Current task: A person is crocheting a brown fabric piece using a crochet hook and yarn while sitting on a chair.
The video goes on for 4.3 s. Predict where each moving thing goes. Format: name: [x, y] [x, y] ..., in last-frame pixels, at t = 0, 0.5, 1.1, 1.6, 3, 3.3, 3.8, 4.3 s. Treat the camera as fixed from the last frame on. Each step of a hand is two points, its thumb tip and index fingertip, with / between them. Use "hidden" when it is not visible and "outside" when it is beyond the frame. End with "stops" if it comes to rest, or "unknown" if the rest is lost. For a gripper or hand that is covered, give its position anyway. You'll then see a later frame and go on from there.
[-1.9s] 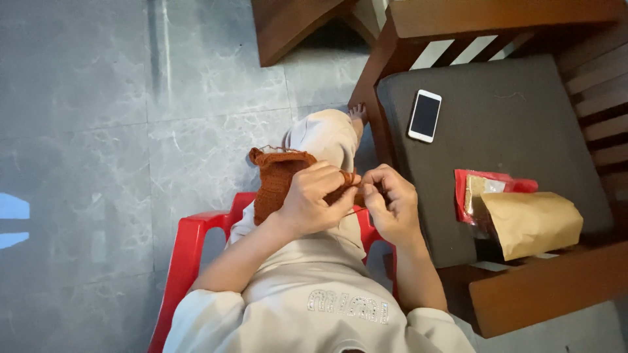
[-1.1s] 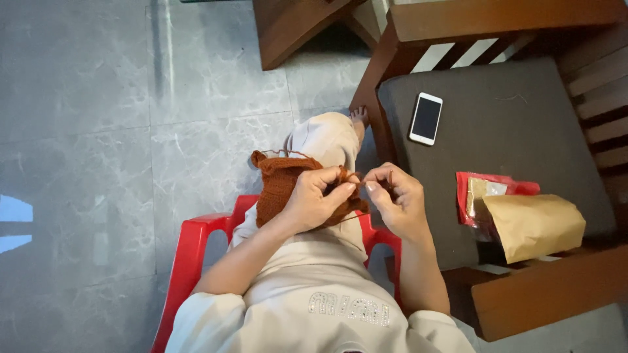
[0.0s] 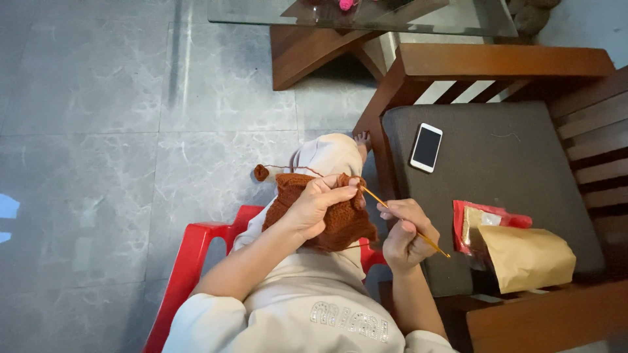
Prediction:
brown crocheted fabric piece: [329, 218] [330, 218] [324, 213] [324, 213] [311, 210] [309, 211] [297, 205] [293, 205]
gold crochet hook: [405, 222] [404, 220] [398, 220] [398, 224] [397, 217] [394, 242] [407, 217] [397, 203]
left hand: [356, 190]/[356, 186] [357, 189]/[356, 186] [360, 189]/[360, 181] [360, 195]/[363, 186] [357, 200]/[366, 189] [357, 208]/[364, 196] [363, 203]/[356, 169] [355, 194]/[351, 170]
right hand: [409, 226]/[390, 209] [407, 224]/[388, 207] [398, 222]/[383, 208] [398, 227]/[383, 211] [378, 208]/[379, 204] [364, 225]/[368, 221] [394, 207]/[390, 203] [390, 200]/[385, 196]

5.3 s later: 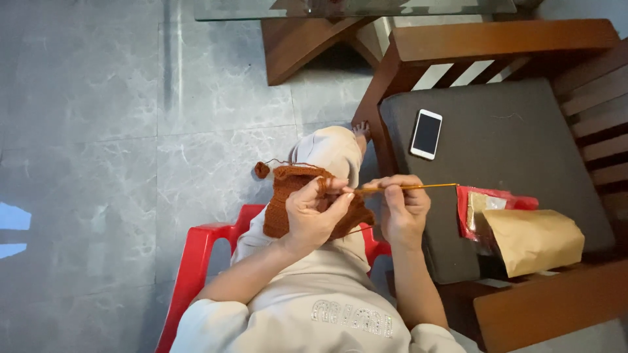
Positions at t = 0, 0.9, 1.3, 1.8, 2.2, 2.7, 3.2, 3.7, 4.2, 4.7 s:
brown crocheted fabric piece: [292, 202] [292, 198] [294, 199] [291, 200] [292, 198] [296, 196] [325, 210] [324, 211] [325, 212] [298, 203]
gold crochet hook: [406, 187] [381, 197] [378, 201] [382, 195] [388, 200] [386, 208] [429, 206] [411, 211] [403, 217] [390, 193]
left hand: [354, 196]/[347, 182] [354, 195]/[355, 194] [354, 195]/[358, 190] [350, 198]/[357, 189] [358, 205]/[363, 199] [365, 206]/[366, 203] [358, 196]/[356, 194] [351, 195]/[351, 191] [354, 195]/[353, 192] [361, 198]/[347, 155]
right hand: [390, 186]/[384, 187] [360, 198]/[358, 193] [361, 201]/[357, 202] [363, 201]/[360, 200] [370, 199]/[366, 198] [376, 199]/[371, 201] [437, 207]/[404, 201] [397, 204]/[382, 200] [372, 204]/[374, 200] [369, 187]/[376, 189]

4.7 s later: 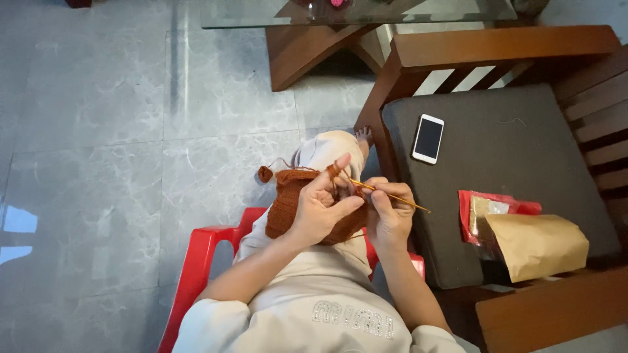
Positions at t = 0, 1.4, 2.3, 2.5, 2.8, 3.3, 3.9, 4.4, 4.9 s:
brown crocheted fabric piece: [299, 204] [288, 195] [289, 201] [299, 204] [299, 210] [287, 187] [299, 222] [306, 220] [294, 212]
gold crochet hook: [391, 195] [317, 233] [330, 197] [336, 199] [331, 224] [360, 177] [379, 184] [383, 170] [376, 168]
left hand: [362, 200]/[348, 157] [316, 212]/[319, 210] [293, 184]/[299, 180] [296, 186]/[302, 186] [304, 189]/[305, 194] [333, 197]/[319, 154] [279, 252]/[263, 131] [349, 192]/[330, 131] [347, 192]/[340, 150]
right hand: [369, 189]/[376, 190] [323, 205]/[331, 214] [321, 194]/[323, 191] [319, 196]/[322, 192] [313, 209]/[307, 209] [355, 172]/[353, 179] [377, 175]/[376, 189] [374, 160]/[374, 167] [361, 163]/[361, 172]

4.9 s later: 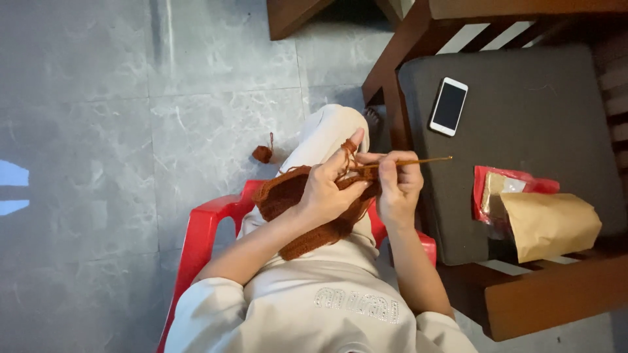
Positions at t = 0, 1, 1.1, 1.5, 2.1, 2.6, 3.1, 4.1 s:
brown crocheted fabric piece: [304, 208] [315, 221] [314, 221] [308, 217] [287, 199] [288, 197] [319, 212] [299, 188]
gold crochet hook: [402, 163] [388, 170] [391, 168] [403, 168] [410, 175] [378, 213] [425, 231] [381, 195]
left hand: [363, 184]/[359, 136] [376, 204]/[355, 127] [373, 202]/[355, 123] [367, 197]/[352, 134] [352, 194]/[363, 149] [364, 186]/[352, 135] [361, 210]/[368, 144] [374, 179]/[367, 135]
right hand: [386, 157]/[384, 165] [390, 167]/[384, 168] [390, 165]/[384, 166] [397, 166]/[394, 169] [388, 175]/[389, 177] [363, 191]/[366, 195] [397, 221]/[396, 212] [369, 184]/[368, 190]

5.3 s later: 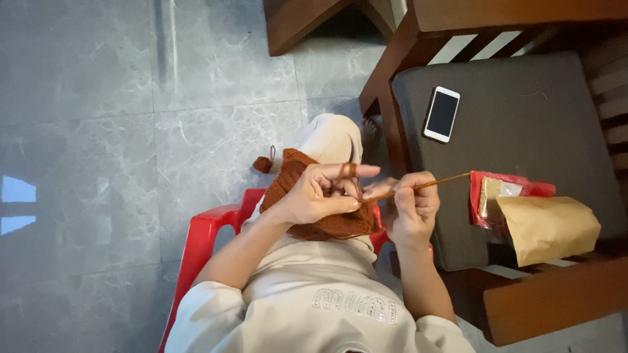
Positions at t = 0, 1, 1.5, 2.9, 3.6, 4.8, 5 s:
brown crocheted fabric piece: [316, 211] [327, 210] [315, 198] [326, 213] [306, 189] [313, 182] [318, 181]
gold crochet hook: [416, 187] [404, 182] [412, 182] [440, 205] [420, 182] [413, 179] [423, 176]
left hand: [362, 207]/[375, 169] [347, 203]/[335, 112] [370, 218]/[336, 116] [375, 206]/[358, 118] [387, 188]/[359, 121] [388, 185]/[361, 125] [399, 190]/[388, 129]
right hand: [404, 190]/[397, 194] [402, 180]/[395, 184] [410, 180]/[404, 183] [425, 203]/[415, 197] [420, 180]/[411, 181] [396, 171]/[397, 167] [413, 172]/[413, 165]

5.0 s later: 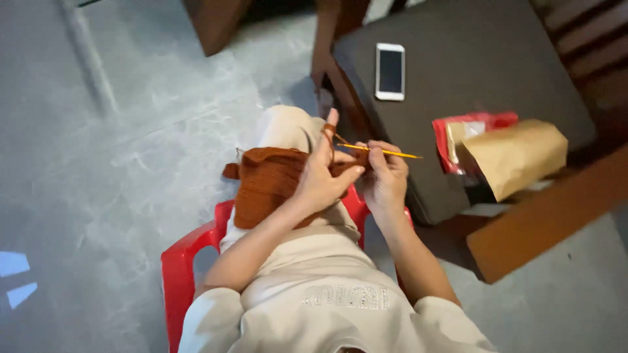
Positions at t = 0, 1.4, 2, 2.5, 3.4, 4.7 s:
brown crocheted fabric piece: [277, 184] [304, 216] [300, 216] [287, 207] [312, 229] [312, 229]
gold crochet hook: [381, 151] [369, 159] [379, 165] [377, 193] [388, 192] [386, 193]
left hand: [359, 173]/[331, 114] [332, 199]/[300, 113] [327, 198]/[319, 135] [322, 183]/[308, 131] [334, 200]/[323, 131] [348, 200]/[327, 131]
right hand: [371, 149]/[369, 143] [366, 158]/[361, 161] [371, 164]/[369, 167] [350, 185]/[349, 186] [397, 194]/[388, 192] [381, 195]/[367, 189]

